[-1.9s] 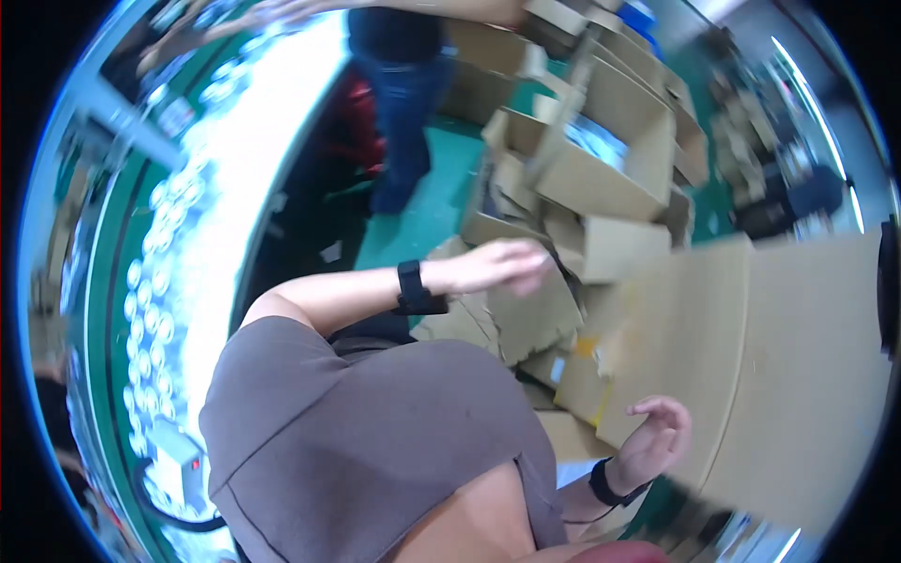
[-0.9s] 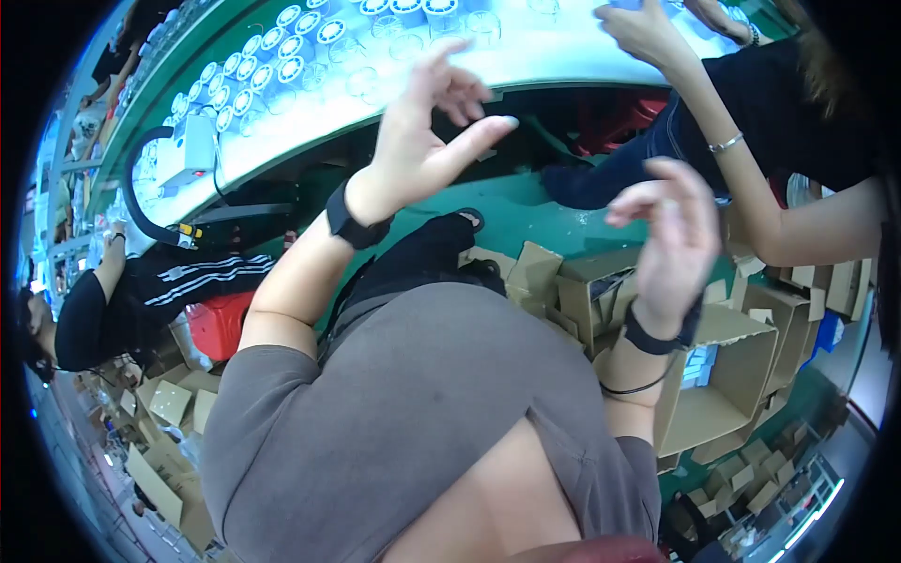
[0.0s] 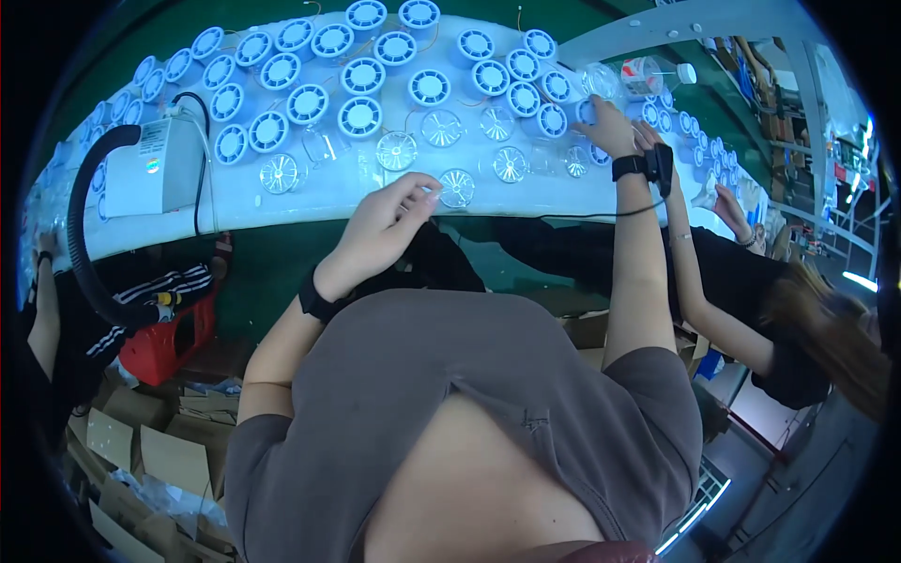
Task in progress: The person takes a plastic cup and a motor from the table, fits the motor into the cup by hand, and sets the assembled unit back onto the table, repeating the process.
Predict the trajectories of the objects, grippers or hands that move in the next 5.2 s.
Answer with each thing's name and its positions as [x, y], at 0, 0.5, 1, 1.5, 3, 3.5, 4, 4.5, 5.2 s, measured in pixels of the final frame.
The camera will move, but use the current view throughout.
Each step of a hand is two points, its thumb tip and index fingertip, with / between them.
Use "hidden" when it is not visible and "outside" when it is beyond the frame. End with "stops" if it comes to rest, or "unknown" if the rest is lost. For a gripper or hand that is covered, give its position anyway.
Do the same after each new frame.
white cylindrical motor: [588, 113] [436, 221] [242, 316] [225, 280] [207, 379] [207, 370] [203, 367] [202, 358] [204, 355]
clear plastic cup: [280, 173] [280, 173] [280, 173] [267, 167] [219, 324] [213, 341] [216, 343] [201, 357] [203, 355]
left hand: [434, 201]/[440, 193] [421, 183]/[463, 198] [222, 330]/[231, 306] [203, 290]/[218, 279] [201, 382]/[191, 376] [206, 377]/[184, 371] [193, 383]/[179, 364] [174, 408]/[168, 356] [174, 399]/[170, 358]
right hand: [581, 128]/[599, 99] [472, 249]/[438, 182] [321, 193]/[316, 168] [272, 181]/[290, 167] [199, 317]/[203, 318] [207, 358]/[193, 325] [216, 362]/[196, 326] [219, 379]/[183, 341] [218, 383]/[182, 345]

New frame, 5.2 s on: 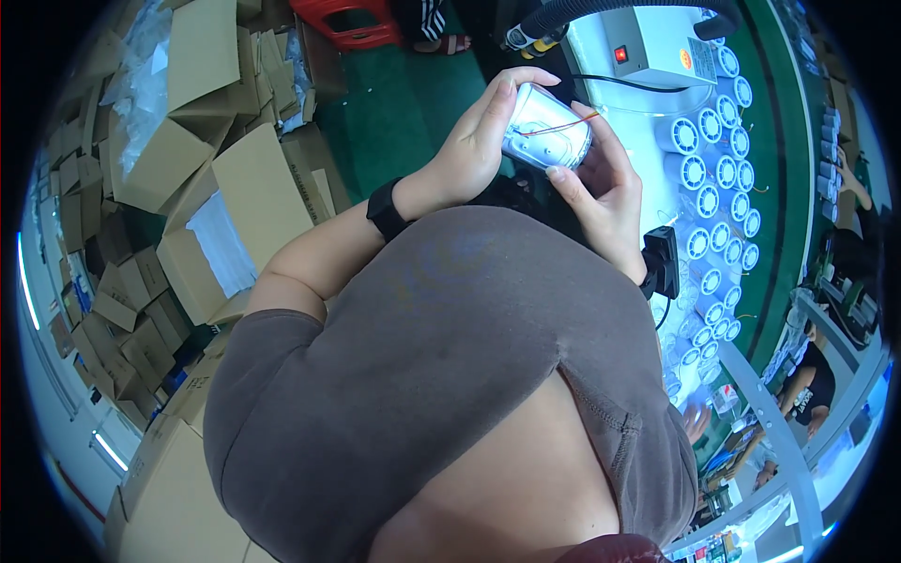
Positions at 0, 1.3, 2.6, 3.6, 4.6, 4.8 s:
white cylindrical motor: [543, 128] [656, 177] stops
clear plastic cup: [552, 132] [659, 177] stops
white cylindrical motor: [705, 201] [704, 197] [489, 75] [437, 100] [365, 98] [377, 95]
clear plastic cup: hidden [700, 226] hidden [648, 230] [496, 78] [491, 113]
left hand: [505, 81]/[554, 81] [700, 179]/[701, 171] [469, 64]/[488, 70] [420, 94]/[444, 98] [349, 92]/[375, 90] [363, 85]/[389, 86]
right hand: [548, 171]/[575, 108] [693, 198]/[715, 199] [641, 185]/[634, 175] [673, 234]/[652, 193] [524, 70]/[493, 67] [518, 100]/[490, 98]

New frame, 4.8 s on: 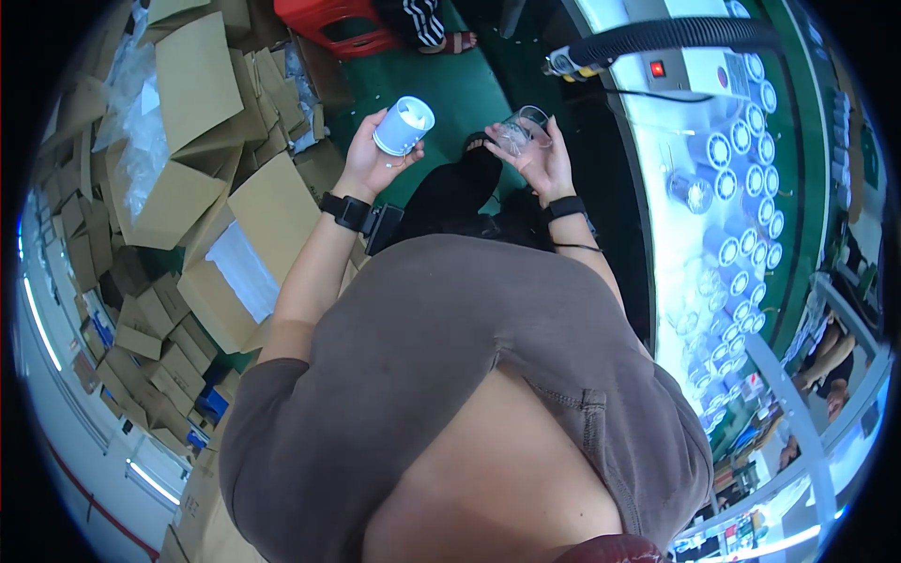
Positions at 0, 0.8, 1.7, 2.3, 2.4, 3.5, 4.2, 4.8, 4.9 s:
white cylindrical motor: [404, 125] [630, 269] [648, 303] [637, 330] [636, 330] [642, 336] [648, 340] [641, 332] [639, 333]
clear plastic cup: [522, 131] [647, 369] [688, 335] [676, 370] [673, 369] [654, 356] [660, 358] [652, 347] [651, 349]
left hand: [384, 112]/[413, 111] [636, 255]/[635, 246] [651, 317]/[656, 268] [639, 343]/[653, 292] [638, 344]/[652, 293] [649, 321]/[654, 298] [655, 324]/[662, 304] [650, 329]/[651, 296] [649, 330]/[649, 296]
right hand: [550, 117]/[518, 114] [672, 360]/[672, 302] [711, 345]/[710, 310] [669, 374]/[698, 348] [667, 374]/[696, 349] [647, 363]/[685, 336] [657, 370]/[688, 332] [659, 348]/[666, 350] [653, 349]/[661, 352]

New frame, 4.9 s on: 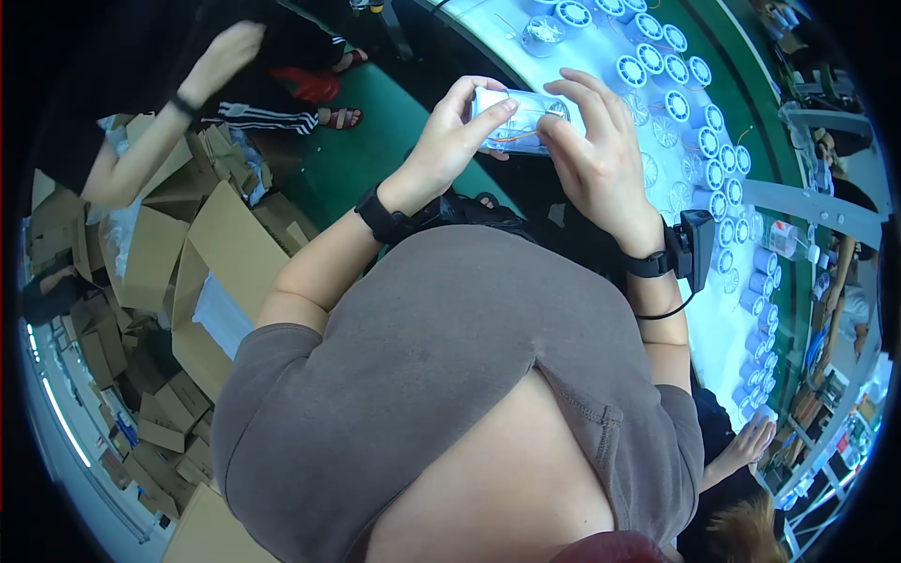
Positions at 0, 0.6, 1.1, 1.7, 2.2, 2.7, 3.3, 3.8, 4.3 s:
white cylindrical motor: [510, 120] [518, 121] [539, 142] [539, 147] [532, 150] [586, 81] [585, 68] stops
clear plastic cup: [532, 122] [536, 124] [547, 144] [546, 149] [539, 152] [587, 77] [587, 66] stops
white cylindrical motor: [631, 72] [631, 72] [631, 72] [631, 72] [631, 72] [631, 72] [630, 74] [546, 59] [375, 84]
left hand: [510, 103]/[505, 90] [504, 88]/[523, 91] [513, 79]/[550, 110] [509, 88]/[552, 109] [495, 85]/[550, 87] [475, 63]/[495, 83] [476, 55]/[487, 68] [516, 46]/[543, 70] [365, 75]/[388, 82]
right hand: [551, 136]/[551, 122] [597, 153]/[625, 103] [551, 182]/[572, 113] [546, 189]/[566, 116] [524, 193]/[552, 127] [582, 92]/[606, 70] [620, 85]/[643, 68] [566, 66]/[525, 67] [462, 44]/[460, 40]

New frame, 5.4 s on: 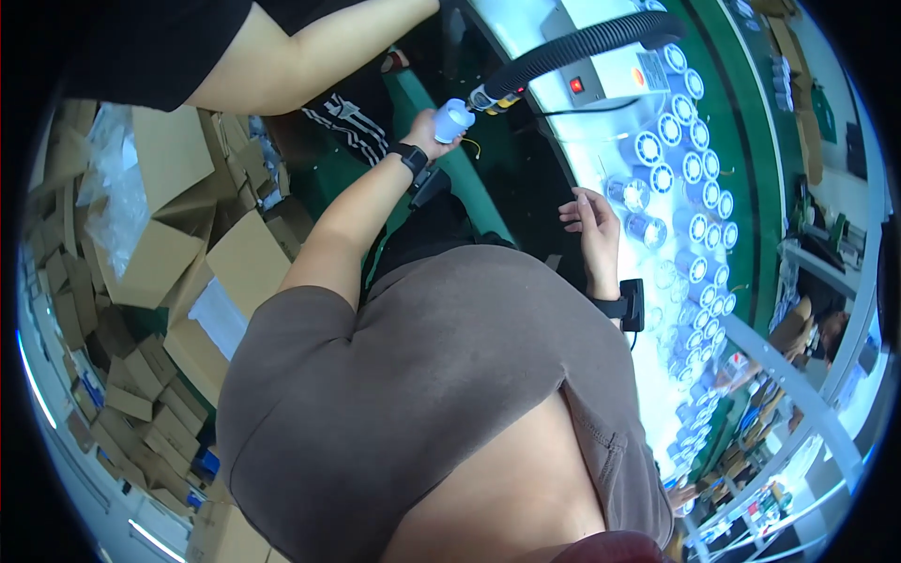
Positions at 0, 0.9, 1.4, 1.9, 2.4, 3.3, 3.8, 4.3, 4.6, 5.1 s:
white cylindrical motor: [452, 121] [411, 150] [359, 188] [363, 190] [535, 233] [615, 338] [596, 304] [597, 297] [593, 296] [593, 323]
clear plastic cup: hidden [692, 262] [460, 132] [479, 157] [617, 274] [593, 356] [581, 350] [647, 339] [620, 330] [613, 325]
left hand: [439, 109]/[456, 115] [400, 138]/[420, 145] [342, 172]/[369, 173] [344, 169]/[370, 172] [527, 190]/[554, 200] [619, 342]/[635, 316] [608, 306]/[604, 285] [614, 300]/[601, 280] [611, 312]/[594, 279] [606, 348]/[601, 307]
right hand: [584, 197]/[575, 190] [699, 267]/[702, 256] [480, 123]/[449, 126] [504, 136]/[468, 144] [644, 297]/[619, 267] [629, 328]/[593, 304] [606, 340]/[596, 300] [651, 377]/[676, 338] [613, 356]/[654, 341] [608, 361]/[645, 332]

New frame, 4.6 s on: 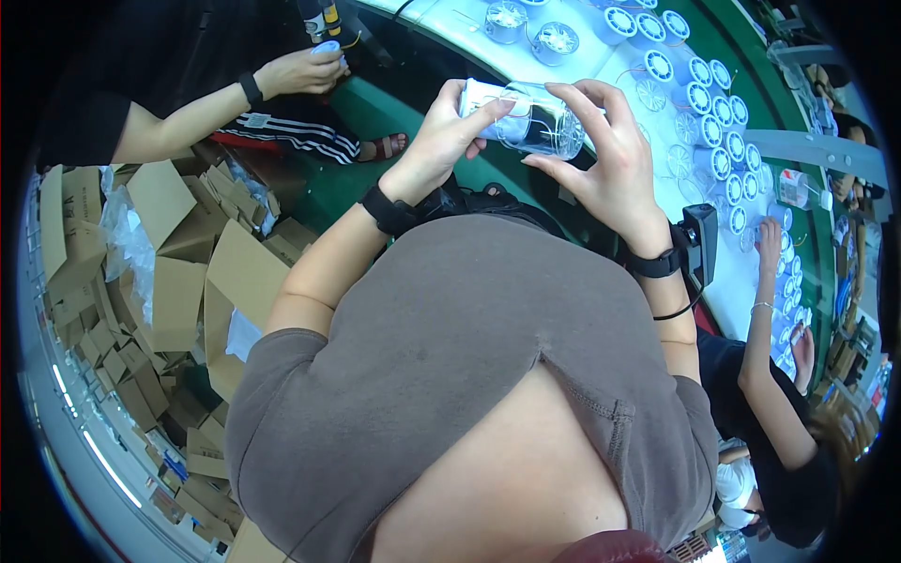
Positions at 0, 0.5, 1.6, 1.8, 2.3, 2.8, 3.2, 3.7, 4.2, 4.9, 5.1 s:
white cylindrical motor: [496, 113] [494, 127] [517, 145] [519, 145] [524, 135] [600, 54] [600, 54] [600, 54] [600, 54] [600, 54] hidden
clear plastic cup: [542, 124] [540, 130] [525, 148] [528, 148] [531, 136] [603, 51] [603, 51] [603, 51] [603, 51] [603, 51] hidden
white cylindrical motor: [657, 66] [657, 66] [657, 66] [657, 66] [657, 66] [657, 66] [668, 71] [492, 132] [358, 86] [340, 100] [331, 118]
clear plastic cup: [650, 96] [650, 96] [650, 96] [650, 96] [650, 96] [650, 96] [650, 96] hidden hidden [654, 102] [601, 52]
left hand: [506, 103]/[488, 96] [502, 131]/[484, 101] [459, 114]/[519, 103] [468, 113]/[521, 103] [486, 90]/[517, 86] [421, 89]/[439, 95] [477, 85]/[492, 93] [481, 78]/[518, 105] [333, 86]/[361, 85] [345, 90]/[330, 82] [326, 110]/[314, 106]
right hand: [545, 155]/[563, 86] [549, 170]/[558, 96] [522, 191]/[532, 120] [524, 189]/[534, 119] [537, 156]/[548, 101] [632, 56]/[655, 31] [657, 72]/[682, 65] [502, 90]/[484, 105] [503, 64]/[500, 71] [647, 110]/[678, 94] [645, 57]/[602, 53]

